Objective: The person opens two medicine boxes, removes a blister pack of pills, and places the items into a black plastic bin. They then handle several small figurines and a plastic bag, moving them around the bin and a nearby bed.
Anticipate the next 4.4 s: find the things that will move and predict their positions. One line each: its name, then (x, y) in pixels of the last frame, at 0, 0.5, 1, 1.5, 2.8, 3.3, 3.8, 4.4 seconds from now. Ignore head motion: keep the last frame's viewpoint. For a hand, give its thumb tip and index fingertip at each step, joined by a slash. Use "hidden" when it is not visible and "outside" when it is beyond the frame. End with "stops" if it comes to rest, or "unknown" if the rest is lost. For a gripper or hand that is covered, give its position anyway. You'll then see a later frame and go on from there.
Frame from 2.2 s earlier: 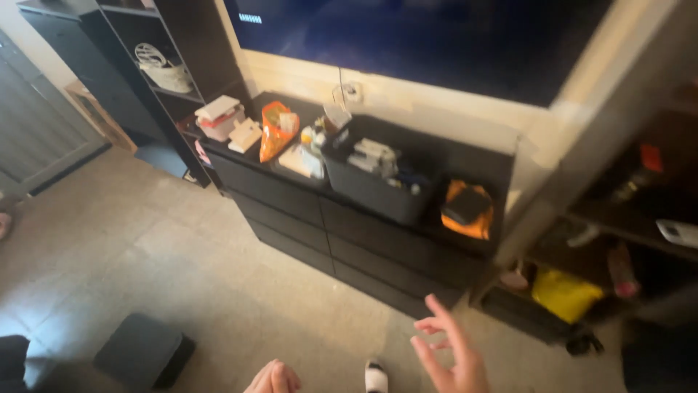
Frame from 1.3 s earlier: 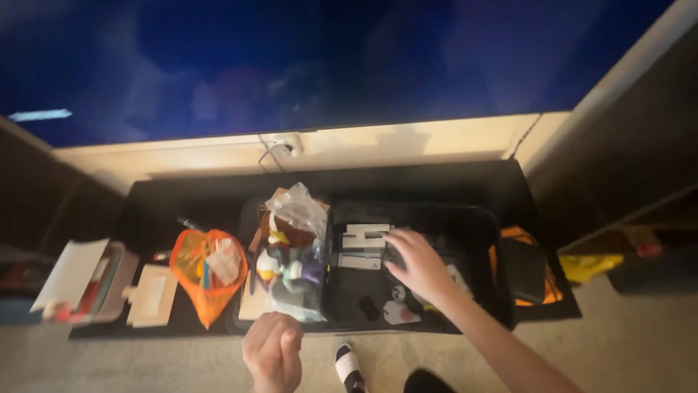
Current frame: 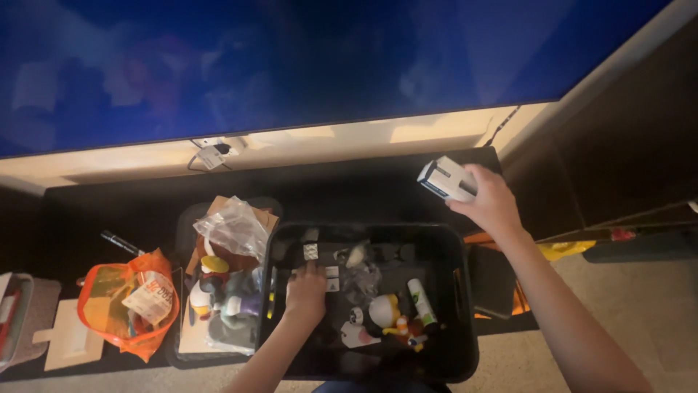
white and blue Qura Plus box: (325, 279) (326, 288) (278, 305) (253, 311) (355, 271) (370, 311) (387, 368) outside
white and green Reliverán box: (454, 176) (440, 195) (448, 199) stops
white box with dark stripe: (441, 186) (430, 205) stops
small pill packet: (311, 251) (311, 251) (308, 252) (303, 271) hidden (464, 237) stops
left hand: (314, 297)/(320, 270) (325, 306)/(315, 272) (272, 298)/(280, 294) (235, 300)/(265, 305) (345, 274)/(374, 255) (362, 358)/(322, 286) outside/(308, 368) outside
right hand: (448, 205)/(461, 173) (435, 217)/(444, 180) (316, 264)/(308, 258) (297, 287)/(291, 261) (449, 250)/(451, 223) (394, 373)/(409, 278) outside/(437, 324) outside/(373, 336)

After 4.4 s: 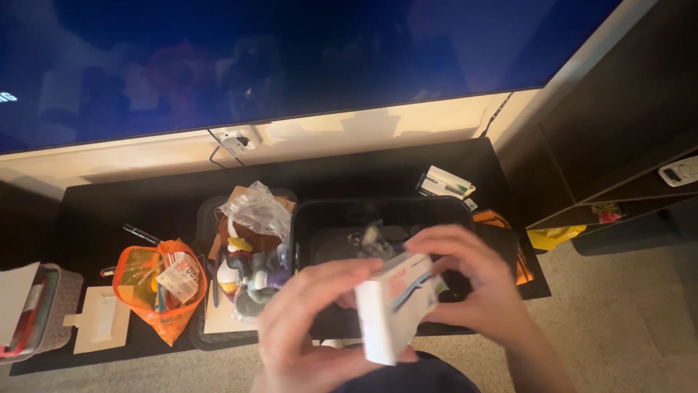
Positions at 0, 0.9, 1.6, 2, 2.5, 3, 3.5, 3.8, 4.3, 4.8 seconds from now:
white and blue Qura Plus box: (397, 306) (408, 278) (399, 283) (409, 289) (400, 291) (390, 333) (385, 346) (385, 344) (390, 344) (390, 264)
left hand: (415, 356)/(368, 272) (354, 297)/(355, 294) (387, 323)/(347, 255) (404, 307)/(392, 245) (391, 296)/(386, 241) (389, 275)/(360, 275) (318, 307)/(345, 288) (344, 325)/(346, 290) (360, 294)/(351, 290) (418, 318)/(409, 264)
right hand: (410, 311)/(409, 252) (434, 287)/(466, 264) (433, 328)/(463, 292) (404, 342)/(453, 251) (390, 340)/(426, 263) (383, 383)/(354, 298) (388, 389)/(328, 344) outside/(331, 346) outside/(338, 350) (382, 314)/(370, 223)

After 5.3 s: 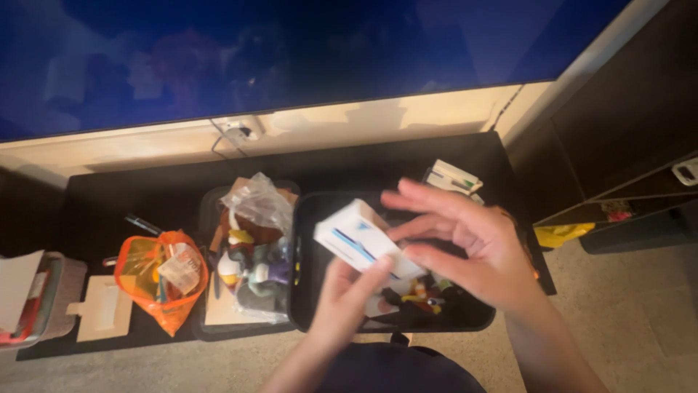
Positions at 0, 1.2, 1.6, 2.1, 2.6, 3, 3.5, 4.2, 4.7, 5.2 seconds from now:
white and blue Qura Plus box: (368, 246) (345, 242) (349, 234) (334, 255) (333, 240) (329, 239) (273, 255) (286, 242) (310, 239) (294, 252)
white and green Reliverán box: (457, 176) (469, 149) (424, 200) (411, 256) (401, 258) (400, 280) (409, 284) (402, 295) (411, 246) (426, 283)
left hand: (384, 262)/(388, 251) (362, 261)/(325, 217) (361, 248)/(367, 229) (401, 319)/(365, 254) (363, 308)/(350, 246) (369, 292)/(353, 245) (341, 284)/(327, 274) (343, 277)/(336, 264) (362, 323)/(352, 254) (365, 380)/(345, 281)
right hand: (411, 250)/(408, 184) (493, 167)/(486, 153) (418, 238)/(422, 199) (412, 284)/(424, 238) (425, 273)/(452, 224) (406, 326)/(417, 270) (465, 292)/(495, 281) (417, 291)/(384, 256) (406, 256)/(410, 234) (451, 286)/(431, 253)

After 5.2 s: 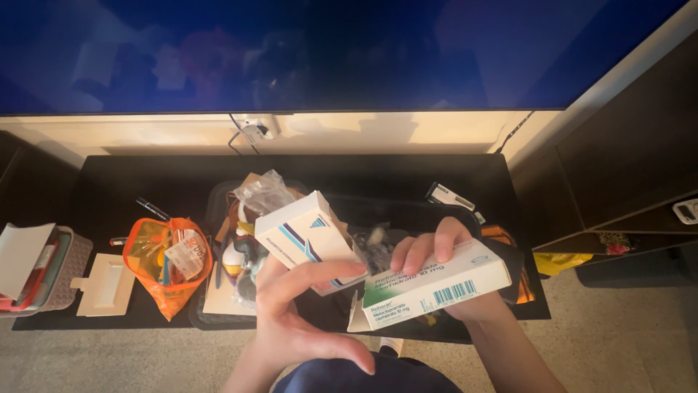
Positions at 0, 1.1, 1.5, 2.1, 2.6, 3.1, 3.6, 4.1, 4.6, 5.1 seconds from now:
white and blue Qura Plus box: (312, 242) (304, 219) (304, 219) (325, 228) (314, 225) (324, 256) (304, 225) (304, 211) stops
white and green Reliverán box: (433, 286) (400, 249) (403, 249) (416, 254) (412, 254) (424, 283) (392, 251) (399, 242) (393, 248) (386, 251)
left hand: (370, 370)/(358, 274) (323, 249)/(330, 266) (327, 253)/(332, 265) (345, 246)/(355, 238) (372, 291)/(353, 238) (402, 328)/(384, 287) (358, 272)/(349, 273) (333, 235)/(339, 257) (339, 244)/(337, 246) (341, 238)/(337, 243)
right hand: (458, 289)/(441, 257) (417, 280)/(409, 230) (423, 275)/(408, 228) (392, 270)/(423, 222) (424, 275)/(428, 220) (454, 270)/(412, 251) (434, 232)/(399, 244) (437, 225)/(406, 209) (408, 230)/(378, 226) (397, 240)/(375, 236)

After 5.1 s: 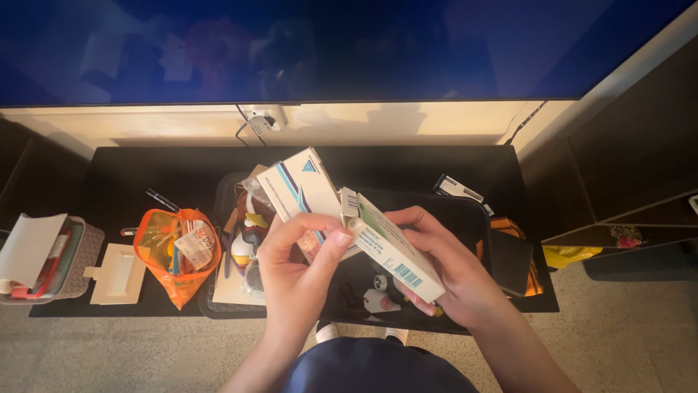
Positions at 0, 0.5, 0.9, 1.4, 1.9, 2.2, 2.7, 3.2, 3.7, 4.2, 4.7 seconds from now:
white and green Reliverán box: (394, 245) (399, 242) (398, 242) (396, 244) (398, 263) (398, 269) (400, 240) (417, 209) (421, 206) (421, 210) (375, 230)
left hand: (348, 231)/(344, 236) (349, 231)/(345, 234) (348, 230)/(343, 233) (348, 230)/(344, 237) (367, 253)/(349, 254) (371, 262)/(347, 261) (357, 243)/(355, 245) (344, 234)/(337, 220) (347, 232)/(315, 192) (348, 233)/(326, 201) (372, 255)/(351, 211)
right hand: (404, 233)/(382, 228) (410, 228)/(385, 227) (409, 228)/(383, 226) (416, 236)/(388, 229) (404, 297)/(395, 248) (411, 312)/(396, 254) (430, 262)/(388, 229) (447, 206)/(388, 206) (452, 204)/(393, 198) (453, 206)/(391, 204) (374, 262)/(395, 203)

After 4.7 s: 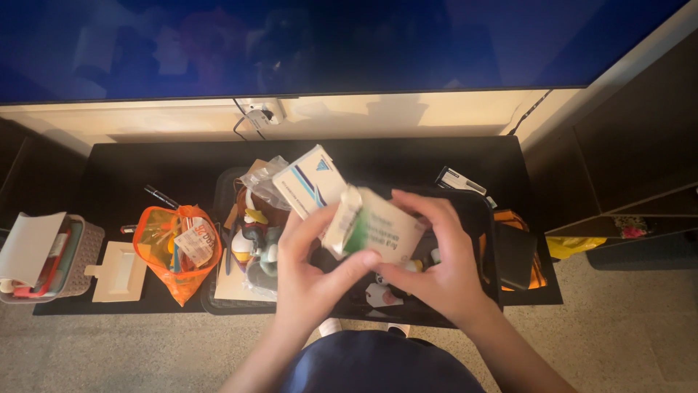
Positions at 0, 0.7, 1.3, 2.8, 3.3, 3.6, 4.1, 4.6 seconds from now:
white and blue Qura Plus box: (313, 188) (313, 208) (355, 205) (349, 219) (346, 234) (347, 242) (355, 256) (356, 262)
white and green Reliverán box: (376, 227) (366, 244) (374, 253) (372, 290) (384, 317) (384, 324) (390, 340) (393, 348)
silver blister pack: hidden hidden hidden (402, 226) (399, 255) (409, 240) (432, 293) (430, 297)
left hand: (374, 253)/(352, 208) (356, 243)/(356, 229) (374, 234)/(350, 252) (410, 317)/(395, 269) (423, 347)/(409, 278) (422, 357)/(405, 298) (431, 378)/(418, 306) (434, 385)/(421, 307)
right hand: (376, 259)/(397, 198) (384, 262)/(380, 225) (380, 265)/(388, 271) (434, 202)/(416, 188) (425, 216)/(408, 194) (441, 194)/(428, 171) (453, 271)/(472, 240) (456, 271)/(469, 245)

